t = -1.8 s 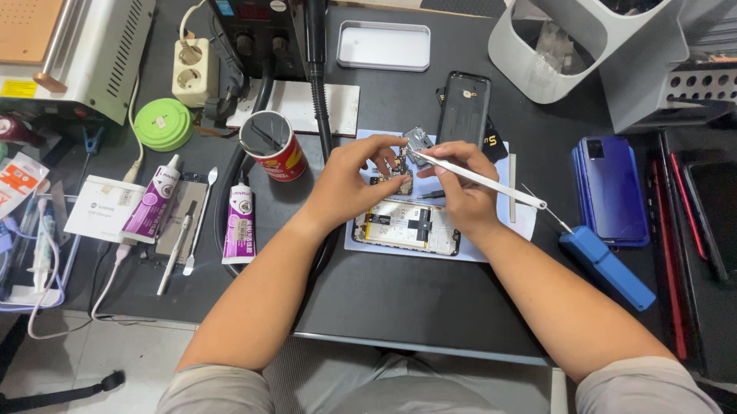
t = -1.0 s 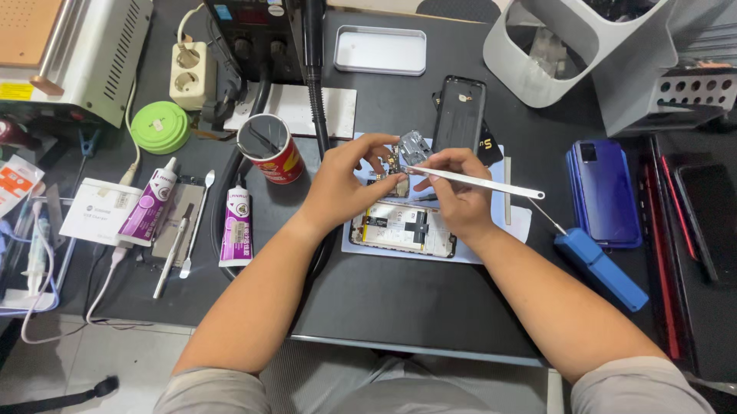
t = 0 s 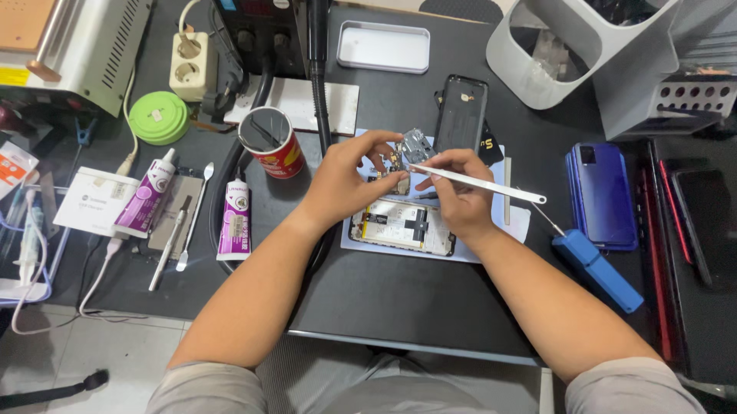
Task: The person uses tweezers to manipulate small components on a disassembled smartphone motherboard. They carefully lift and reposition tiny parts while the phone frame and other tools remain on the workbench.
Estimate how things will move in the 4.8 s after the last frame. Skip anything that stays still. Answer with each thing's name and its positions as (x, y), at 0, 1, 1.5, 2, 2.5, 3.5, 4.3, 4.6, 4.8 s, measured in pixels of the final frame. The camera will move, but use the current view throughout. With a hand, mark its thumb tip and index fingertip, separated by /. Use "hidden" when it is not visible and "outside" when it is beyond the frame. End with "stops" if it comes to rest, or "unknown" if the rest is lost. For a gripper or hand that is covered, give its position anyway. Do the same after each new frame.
right hand: (435, 174)/(436, 161) (449, 155)/(441, 143) (430, 162)/(437, 149) (433, 158)/(440, 140) (439, 154)/(436, 137) (434, 160)/(432, 153) (438, 161)/(437, 158) (442, 158)/(438, 163) (425, 169)/(434, 158)

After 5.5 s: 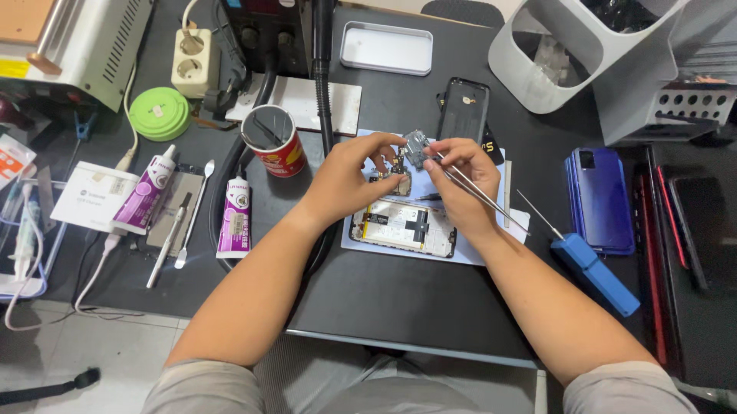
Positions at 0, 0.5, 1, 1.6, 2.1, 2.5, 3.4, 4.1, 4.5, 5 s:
metal tweezers: (477, 193) (474, 196) (476, 194) (476, 185) (494, 169) (473, 196) (479, 177) (484, 178) stops
left hand: (402, 180)/(403, 140) (407, 180)/(406, 140) (405, 180)/(405, 140) (405, 180)/(404, 140) (403, 174)/(402, 133) (402, 175)/(402, 135) (402, 178)/(406, 139) (409, 188)/(415, 151) stops
right hand: (429, 166)/(442, 162) (431, 165)/(439, 161) (435, 163)/(445, 159) (438, 160)/(445, 143) (442, 158)/(447, 135) (432, 163)/(429, 154) (437, 160)/(429, 154) (452, 163)/(432, 163) (450, 162)/(437, 162) (451, 159)/(442, 160)

